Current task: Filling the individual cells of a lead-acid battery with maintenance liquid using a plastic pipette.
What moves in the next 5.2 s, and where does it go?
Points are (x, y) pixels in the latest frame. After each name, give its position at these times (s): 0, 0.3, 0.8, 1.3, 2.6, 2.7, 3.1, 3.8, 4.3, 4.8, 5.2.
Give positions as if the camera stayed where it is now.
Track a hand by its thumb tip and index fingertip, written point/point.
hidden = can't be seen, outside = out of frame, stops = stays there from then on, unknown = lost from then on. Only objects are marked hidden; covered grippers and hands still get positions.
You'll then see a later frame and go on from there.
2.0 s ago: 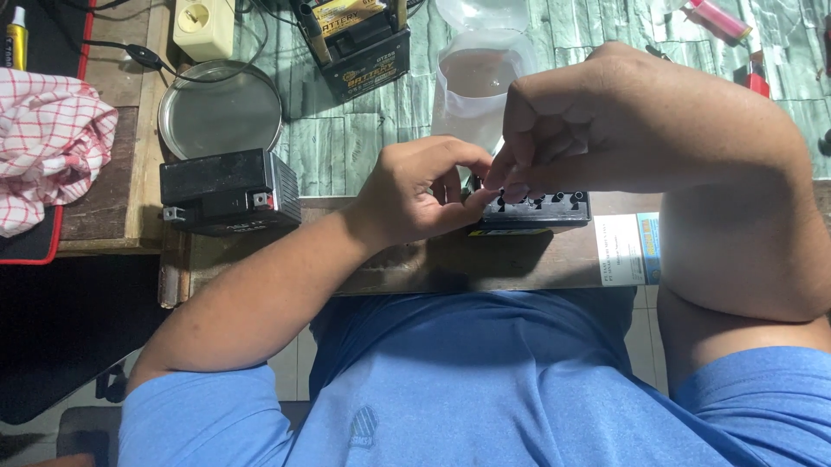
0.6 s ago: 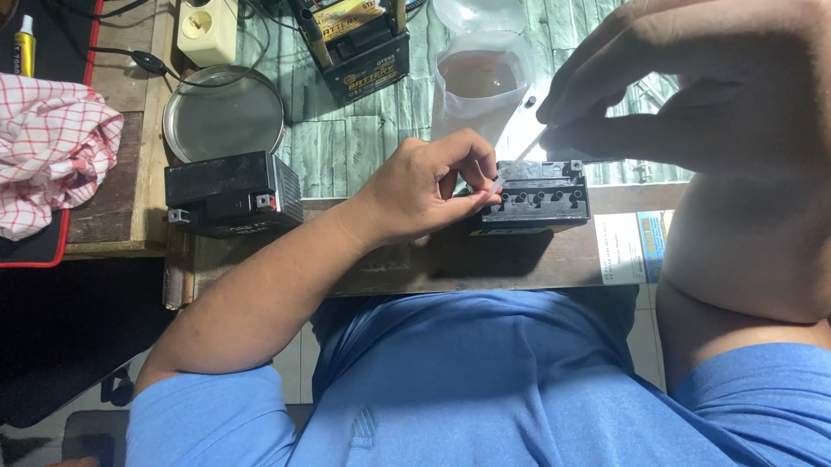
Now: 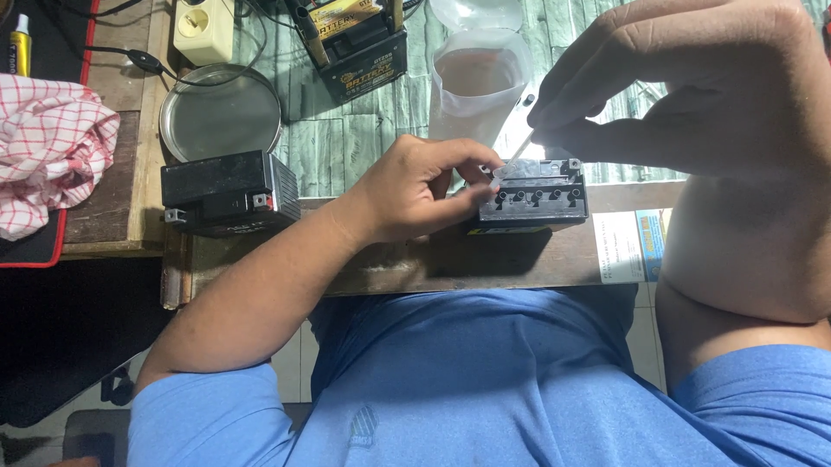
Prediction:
thin clear plastic syringe (pipette): (514, 157) (512, 159) (503, 173) (519, 154) (514, 156) (508, 157) (517, 159) (511, 167) (496, 183) (518, 157) (517, 157)
left hand: (489, 194)/(498, 173) (491, 194)/(504, 166) (491, 191)/(496, 184) (492, 195)/(501, 185) (492, 199)/(496, 190) (492, 197)/(490, 187) (469, 191)/(497, 168) (449, 181)/(488, 191) (488, 193)/(486, 188) (490, 196)/(501, 193) (489, 200)/(499, 191)
right hand: (534, 135)/(548, 120) (525, 134)/(541, 123) (513, 180)/(519, 175) (543, 141)/(558, 109) (542, 135)/(535, 106) (532, 163)/(526, 116) (560, 106)/(503, 132) (525, 148)/(464, 170) (500, 190)/(480, 180) (544, 119)/(550, 106) (531, 134)/(544, 115)

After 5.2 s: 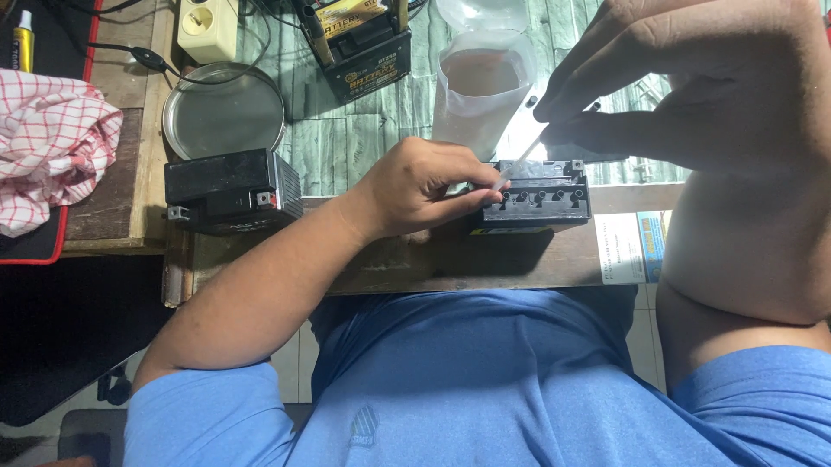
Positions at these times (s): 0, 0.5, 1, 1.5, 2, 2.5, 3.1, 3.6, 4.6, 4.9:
thin clear plastic syringe (pipette): (522, 157) (517, 161) (519, 160) (512, 164) (504, 174) (523, 154) (527, 156) (502, 181) (470, 220) (673, 184)
left hand: (493, 200)/(503, 191) (493, 192)/(503, 187) (491, 197)/(500, 189) (494, 195)/(500, 194) (493, 194)/(499, 188) (492, 195)/(507, 190) (492, 196)/(497, 191) (491, 197)/(506, 186) (394, 212)/(437, 219) (443, 262)/(461, 234)
right hand: (537, 134)/(550, 115) (538, 141)/(536, 127) (545, 155)/(553, 137) (541, 157)/(532, 151) (531, 176)/(520, 165) (562, 132)/(564, 109) (561, 124)/(480, 137) (521, 171)/(461, 135) (532, 303)/(505, 276) (753, 253)/(727, 236)

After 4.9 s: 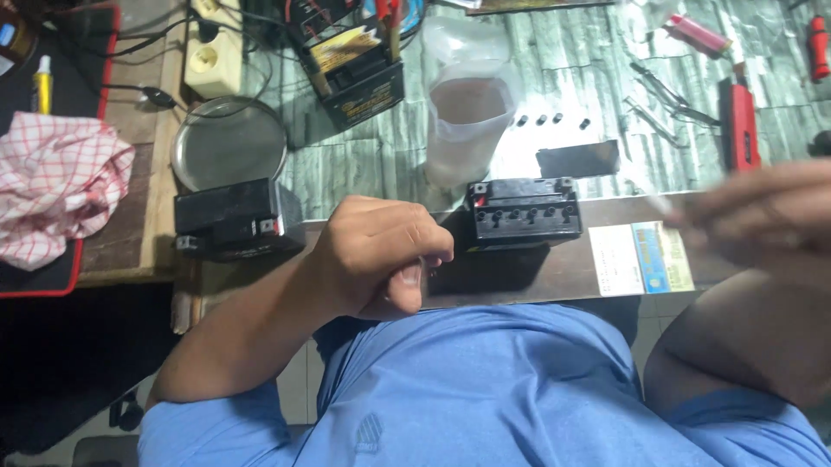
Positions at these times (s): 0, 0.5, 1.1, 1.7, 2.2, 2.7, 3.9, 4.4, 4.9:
thin clear plastic syringe (pipette): (649, 195) (624, 145) (681, 137) (538, 160) (491, 175) (491, 189) (487, 197) (481, 195) (480, 192)
left hand: (415, 292)/(440, 259) (454, 265)/(461, 242) (442, 260)/(450, 232) (470, 195)/(474, 193) (480, 214)/(478, 178) (484, 218)/(482, 186) (482, 212)/(482, 202) (482, 209)/(484, 196) (475, 205)/(479, 190)
right hand: (732, 259)/(705, 243) (635, 185)/(629, 174) (673, 173)/(686, 164) (532, 179)/(558, 106) (489, 189)/(501, 156) (488, 207)/(495, 177) (502, 194)/(495, 188) (491, 184)/(491, 179) (491, 191)/(494, 182)

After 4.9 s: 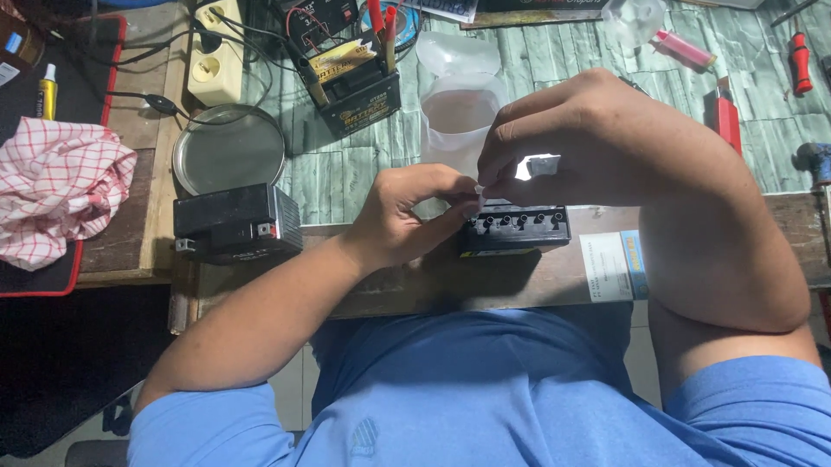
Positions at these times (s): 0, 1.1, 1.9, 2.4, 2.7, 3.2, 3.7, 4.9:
thin clear plastic syringe (pipette): (479, 195) (482, 196) (482, 190) (483, 187) (485, 184) (489, 177) (490, 174) (500, 164)
left hand: (474, 207)/(478, 193) (480, 212)/(480, 202) (476, 211)/(477, 204) (482, 213)/(479, 203) (480, 219)/(479, 201) (476, 219)/(457, 206) (477, 218)/(451, 209) (434, 208)/(451, 198)
right hand: (489, 194)/(492, 185) (487, 192)/(493, 189) (485, 169)/(499, 171) (484, 158)/(497, 158) (481, 145)/(499, 141) (498, 133)/(520, 129) (503, 115)/(530, 112) (490, 189)/(457, 125)

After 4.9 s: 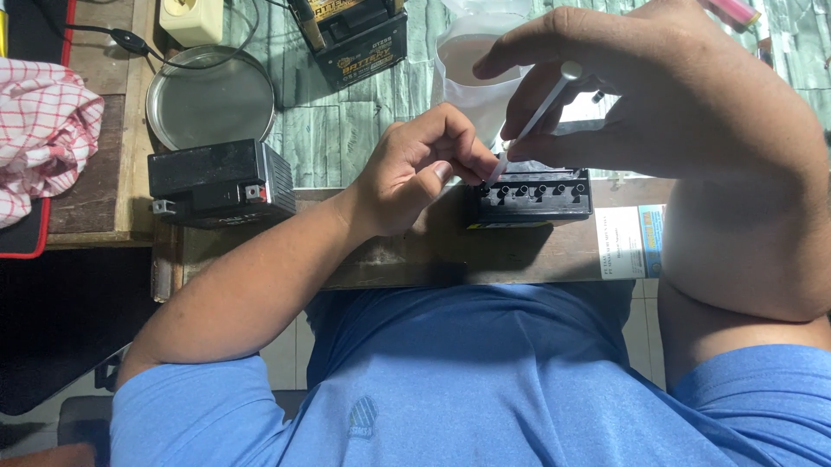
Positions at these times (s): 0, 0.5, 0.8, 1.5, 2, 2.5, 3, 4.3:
thin clear plastic syringe (pipette): (530, 125) (534, 121) (530, 114) (509, 137) (509, 151) (505, 157) stops
left hand: (448, 174)/(467, 163) (491, 182)/(485, 155) (498, 175)/(503, 162) (495, 169)/(501, 155) (501, 172)/(504, 165) stops
right hand: (517, 154)/(485, 73) (527, 157)/(494, 64) (510, 141)/(491, 54) (516, 142)/(480, 97) (517, 158)/(484, 120) (517, 148)/(505, 143) (516, 167)/(507, 150) (518, 154)/(514, 140)

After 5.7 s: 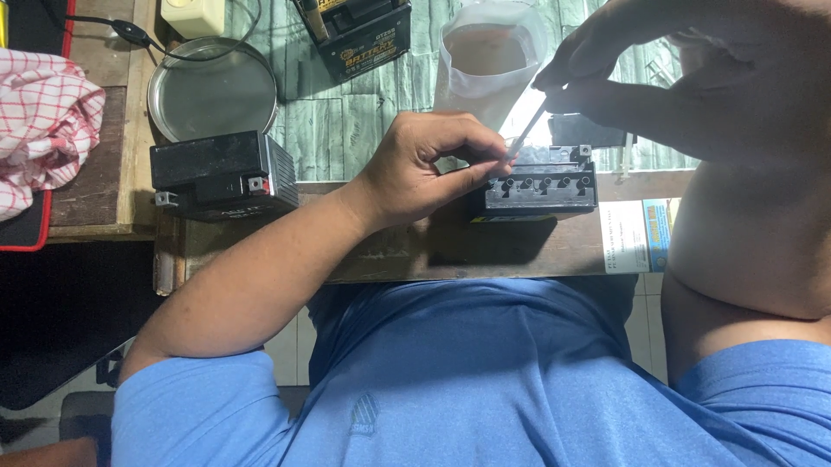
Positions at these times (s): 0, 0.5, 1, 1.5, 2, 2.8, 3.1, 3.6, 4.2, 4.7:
thin clear plastic syringe (pipette): (525, 134) (530, 126) (530, 125) (527, 125) (513, 146) (510, 152) (510, 152) (515, 146) (531, 124) (536, 115)
right hand: (552, 96)/(576, 69) (560, 82)/(605, 49) (559, 88)/(609, 47) (562, 71)/(567, 62) (536, 133)/(530, 122) (523, 148)/(515, 147) (525, 147)/(516, 146) (536, 128)/(534, 109) (553, 76)/(571, 59) (571, 74)/(584, 49)

